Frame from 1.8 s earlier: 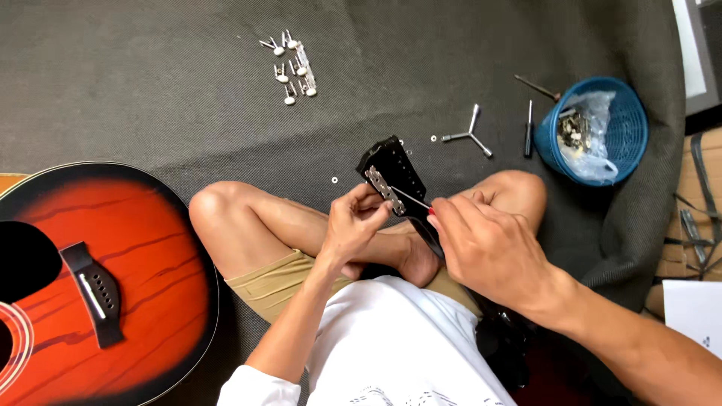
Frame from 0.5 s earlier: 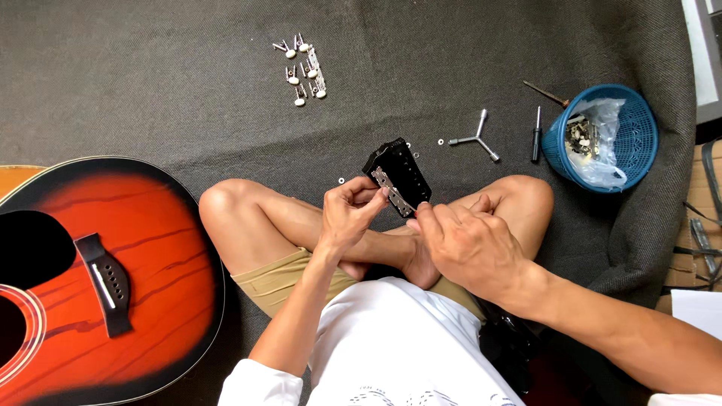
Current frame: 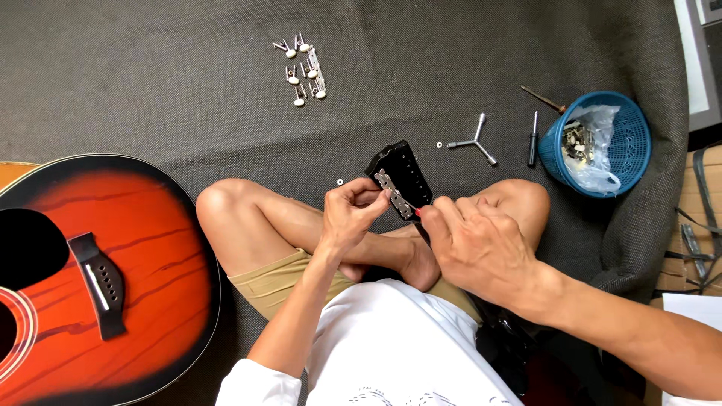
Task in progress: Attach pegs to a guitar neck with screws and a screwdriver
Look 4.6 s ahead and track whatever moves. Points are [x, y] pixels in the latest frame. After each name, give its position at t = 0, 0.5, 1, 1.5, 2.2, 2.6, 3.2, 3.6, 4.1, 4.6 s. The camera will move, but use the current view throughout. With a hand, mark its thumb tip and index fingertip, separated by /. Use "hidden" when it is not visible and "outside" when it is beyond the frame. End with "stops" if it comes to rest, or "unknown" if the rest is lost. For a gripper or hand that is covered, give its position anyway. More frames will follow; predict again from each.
left hand: [385, 194]/[382, 194] [385, 195]/[383, 197] [387, 195]/[385, 194] [386, 194]/[384, 194] [387, 193]/[386, 194] [387, 193]/[385, 195] [388, 193]/[387, 184] [388, 192]/[386, 180] [387, 194]/[386, 180] [379, 188]/[382, 184]
right hand: [430, 224]/[434, 220] [433, 223]/[441, 220] [423, 229]/[436, 219] [429, 218]/[434, 221] [432, 219]/[436, 218] [429, 230]/[423, 219] [438, 227]/[419, 209] [438, 219]/[426, 204] [433, 226]/[424, 218] [431, 212]/[419, 195]

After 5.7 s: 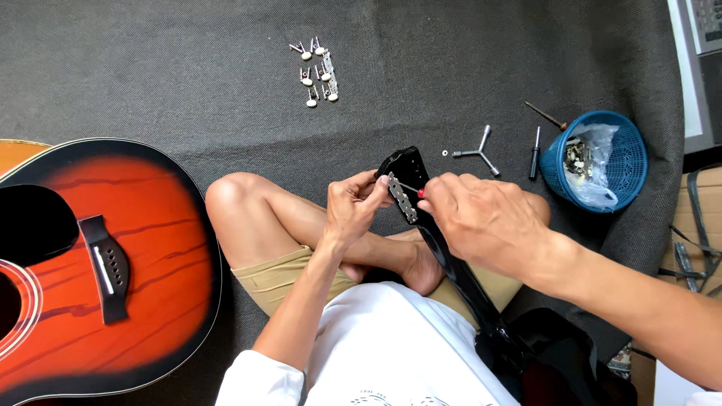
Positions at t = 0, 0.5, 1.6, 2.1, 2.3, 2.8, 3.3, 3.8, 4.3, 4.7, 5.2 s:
red-handled screwdriver: [421, 193] [421, 195] [411, 196] [416, 201] [406, 203] [403, 200] [406, 197] [412, 196] [406, 199] [411, 196] [423, 214]
left hand: [385, 180]/[390, 174] [385, 179]/[389, 171] [385, 183]/[389, 175] [382, 188]/[384, 181] [380, 186]/[381, 182] [380, 185]/[381, 184] [379, 186]/[383, 183] [378, 186]/[380, 183] [383, 188]/[384, 183] [382, 185]/[384, 178] [393, 208]/[392, 198]
right hand: [428, 203]/[437, 199] [432, 208]/[440, 204] [427, 214]/[433, 209] [435, 217]/[440, 212] [431, 222]/[432, 221] [438, 218]/[424, 212] [442, 214]/[427, 212] [449, 211]/[427, 198] [443, 213]/[420, 198] [425, 207]/[419, 200] [449, 232]/[430, 212]

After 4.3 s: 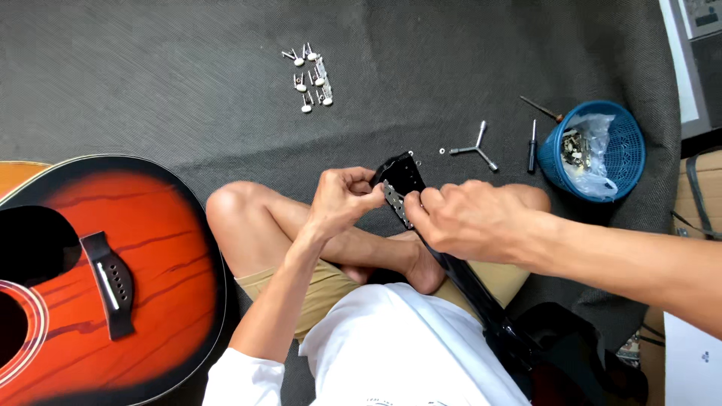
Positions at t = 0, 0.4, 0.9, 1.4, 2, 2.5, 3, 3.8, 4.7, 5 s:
red-handled screwdriver: [404, 200] [409, 197] [422, 213] [418, 214] [416, 213] [421, 212] [413, 218] [420, 225] [436, 216] [426, 232]
left hand: [381, 189]/[382, 184] [380, 186]/[382, 179] [392, 208]/[391, 198] [389, 204]/[387, 204] [388, 203]/[387, 203] [387, 203]/[386, 204] [388, 206]/[387, 208] [387, 213]/[386, 213] [389, 220]/[389, 200] [400, 230]/[399, 215]
right hand: [442, 212]/[419, 198] [424, 207]/[418, 200] [448, 230]/[429, 211] [446, 231]/[417, 211] [446, 232]/[418, 211] [432, 219]/[438, 218] [440, 234]/[420, 216] [440, 240]/[435, 224] [440, 227]/[438, 217] [447, 253]/[433, 238]

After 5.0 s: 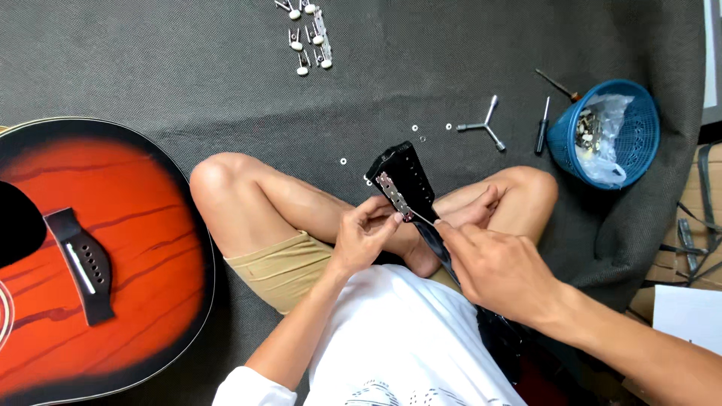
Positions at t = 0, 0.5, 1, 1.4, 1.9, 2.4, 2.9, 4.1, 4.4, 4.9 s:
red-handled screwdriver: [433, 224] [432, 227] [420, 225] [429, 229] [439, 236] [441, 235] [440, 235] [426, 237] [447, 241] [526, 186]
left hand: [402, 217]/[402, 201] [399, 213]/[400, 209] [393, 212]/[393, 214] [393, 215]/[394, 213] [410, 223]/[407, 213] [404, 223]/[402, 217] [404, 224]/[402, 217] [399, 228]/[400, 221] [397, 228]/[393, 222] [390, 229]/[382, 222]
right hand: [455, 249]/[441, 232] [454, 251]/[437, 232] [443, 250]/[429, 228] [434, 239]/[428, 228] [453, 254]/[443, 248] [453, 251]/[445, 248] [457, 254]/[442, 245] [433, 250]/[425, 245] [452, 247]/[443, 242] [537, 191]/[523, 189]

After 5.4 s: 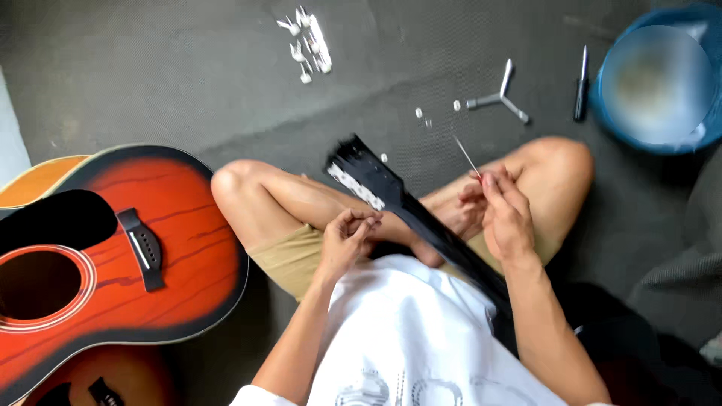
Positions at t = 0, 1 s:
red-handled screwdriver: [479, 176] [472, 154]
left hand: [376, 219]/[377, 213] [305, 80]/[301, 82]
right hand: [488, 176]/[473, 174] [470, 158]/[459, 161]

